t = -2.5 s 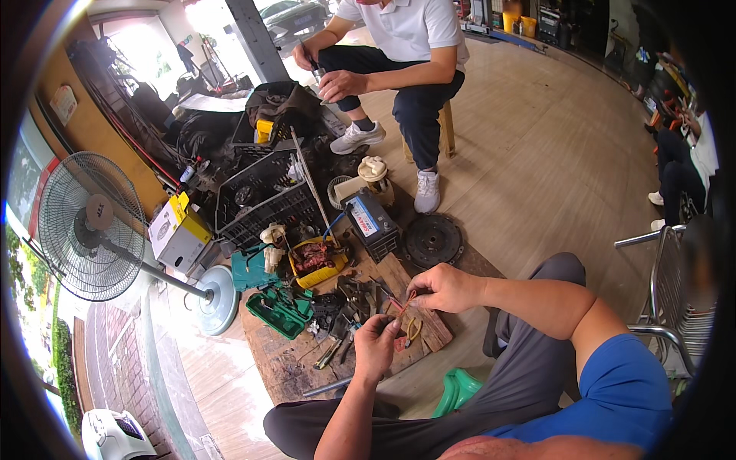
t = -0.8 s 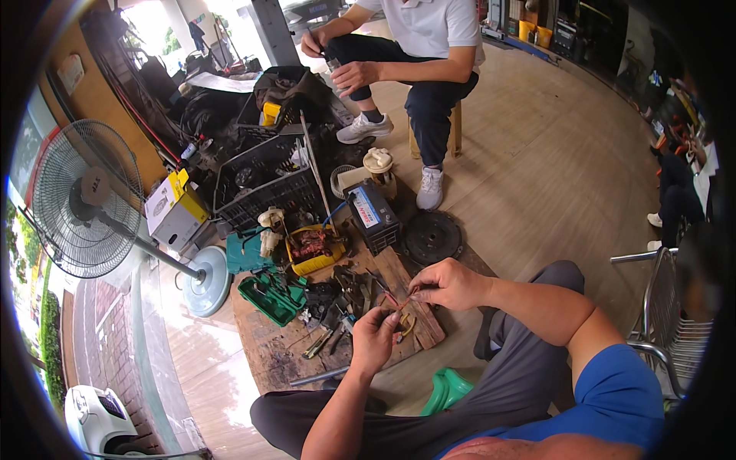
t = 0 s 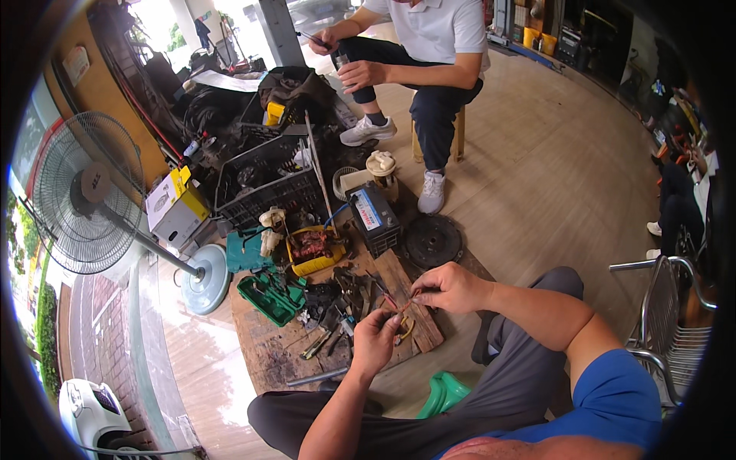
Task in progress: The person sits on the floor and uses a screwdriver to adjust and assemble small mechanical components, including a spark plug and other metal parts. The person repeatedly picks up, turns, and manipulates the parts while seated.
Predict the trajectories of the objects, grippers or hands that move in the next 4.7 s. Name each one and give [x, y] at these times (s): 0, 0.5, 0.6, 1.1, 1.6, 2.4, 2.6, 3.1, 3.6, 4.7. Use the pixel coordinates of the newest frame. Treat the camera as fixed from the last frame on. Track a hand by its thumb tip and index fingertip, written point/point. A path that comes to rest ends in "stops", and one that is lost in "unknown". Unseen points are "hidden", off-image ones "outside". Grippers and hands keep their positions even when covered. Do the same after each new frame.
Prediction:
thin dark screwdriver: [408, 302] [409, 301] [410, 301] [410, 301] [410, 301] [411, 301] [409, 300] [411, 301] [410, 300] [413, 279]
small dark metal component: [392, 316] [393, 315] [393, 316] [393, 316] [393, 316] [393, 317] [392, 317] [393, 316] [393, 317] [379, 305]
left hand: [398, 316]/[400, 319] [398, 316]/[400, 317] [399, 316]/[401, 318] [398, 316]/[400, 319] [399, 317]/[401, 319] [399, 317]/[400, 320] [397, 317]/[399, 321] [399, 318]/[399, 321] [398, 317]/[399, 321] [386, 305]/[382, 298]
right hand: [419, 301]/[412, 294] [419, 302]/[411, 293] [419, 303]/[411, 293] [419, 302]/[412, 294] [418, 303]/[413, 294] [418, 303]/[413, 295] [418, 304]/[413, 296] [419, 303]/[414, 295] [419, 303]/[412, 294] [421, 282]/[417, 276]

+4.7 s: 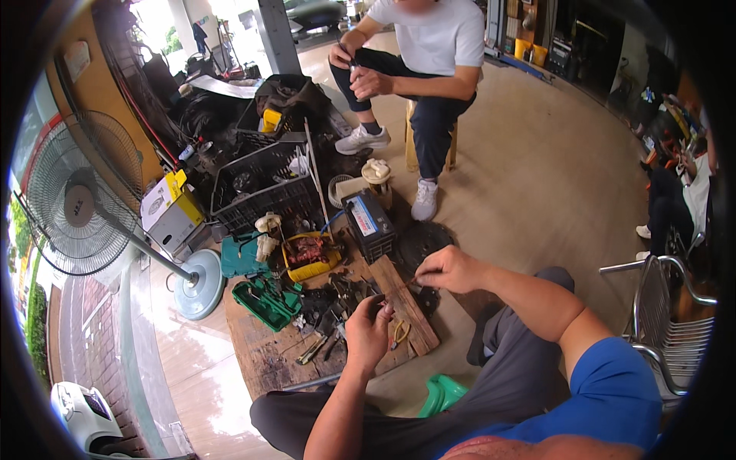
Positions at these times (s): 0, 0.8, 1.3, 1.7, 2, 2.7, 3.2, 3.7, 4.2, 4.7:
thin dark screwdriver: [414, 279] [386, 68] [397, 179] [403, 318] [395, 315] [408, 327] [405, 332] [402, 326] stops
small dark metal component: [382, 305] [387, 321] [388, 322] [389, 322] [384, 325] [395, 328] [393, 332] [391, 330] stops
left hand: [388, 305]/[384, 298] [394, 324]/[386, 315] [403, 336]/[393, 327] [390, 331]/[385, 321] [382, 327]/[382, 325] [395, 330]/[394, 328] [395, 336]/[391, 335] [386, 336]/[388, 332] [384, 335]/[385, 329] [383, 333]/[384, 328]
right hand: [422, 282]/[418, 277] [391, 69]/[399, 71] [414, 278]/[417, 276] [413, 318]/[413, 317] [404, 318]/[404, 312] [420, 330]/[424, 323] [421, 334]/[423, 326] [422, 321]/[421, 319] [424, 324]/[426, 319] [421, 329]/[424, 324]

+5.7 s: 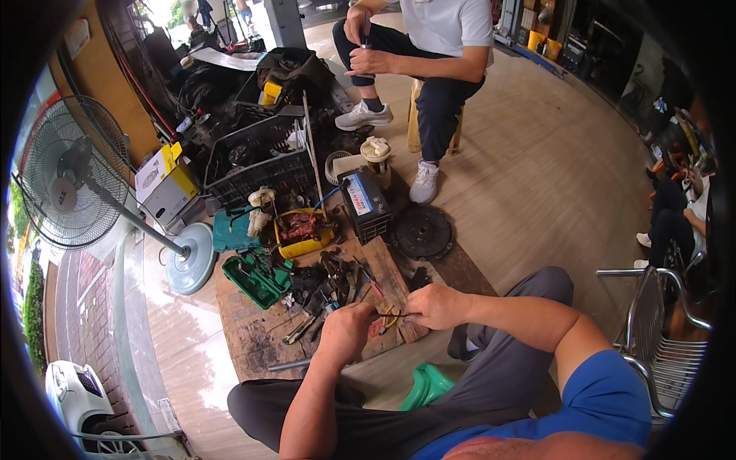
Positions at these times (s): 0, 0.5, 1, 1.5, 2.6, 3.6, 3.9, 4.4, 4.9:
thin dark screwdriver: [398, 315] [397, 311] [394, 311] [397, 310] [395, 309] [400, 309] [399, 297] [397, 295] hidden
small dark metal component: [375, 315] [375, 309] [371, 307] [373, 307] [370, 305] [373, 303] [360, 298] [246, 251] hidden
left hand: [370, 320]/[371, 314] [376, 308]/[375, 313] [372, 303]/[373, 311] [374, 306]/[372, 309] [375, 303]/[375, 309] [377, 302]/[377, 309] [366, 300]/[357, 300] [255, 247]/[251, 251] [271, 259]/[268, 247]
right hand: [410, 322]/[412, 317] [412, 319]/[417, 313] [411, 322]/[410, 315] [412, 321]/[416, 313] [418, 314]/[420, 310] [415, 318]/[425, 312] [414, 304]/[422, 300] [409, 298]/[415, 294] [428, 326]/[429, 323]

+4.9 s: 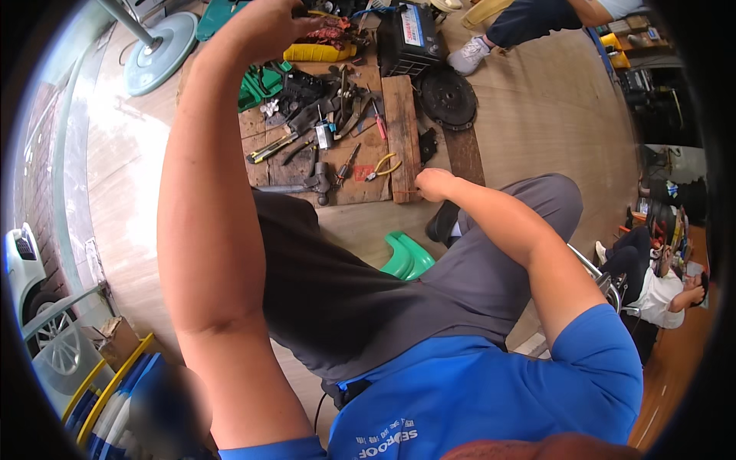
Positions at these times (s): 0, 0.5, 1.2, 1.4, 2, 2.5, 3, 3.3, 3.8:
left hand: [319, 25]/[312, 14] [284, 49]/[266, 38] [248, 57]/[235, 52] [249, 64]/[235, 58] [296, 62]/[282, 49] [330, 82]/[321, 61] [295, 103]/[285, 84] [280, 121]/[271, 102] [278, 120]/[269, 101]
right hand: [423, 194]/[423, 191] [368, 159]/[372, 157] [328, 44]/[337, 39] [320, 41]/[329, 36] [420, 167]/[418, 156] [417, 184]/[418, 170] [425, 175]/[428, 167] [422, 182]/[423, 173] [421, 183]/[422, 175]

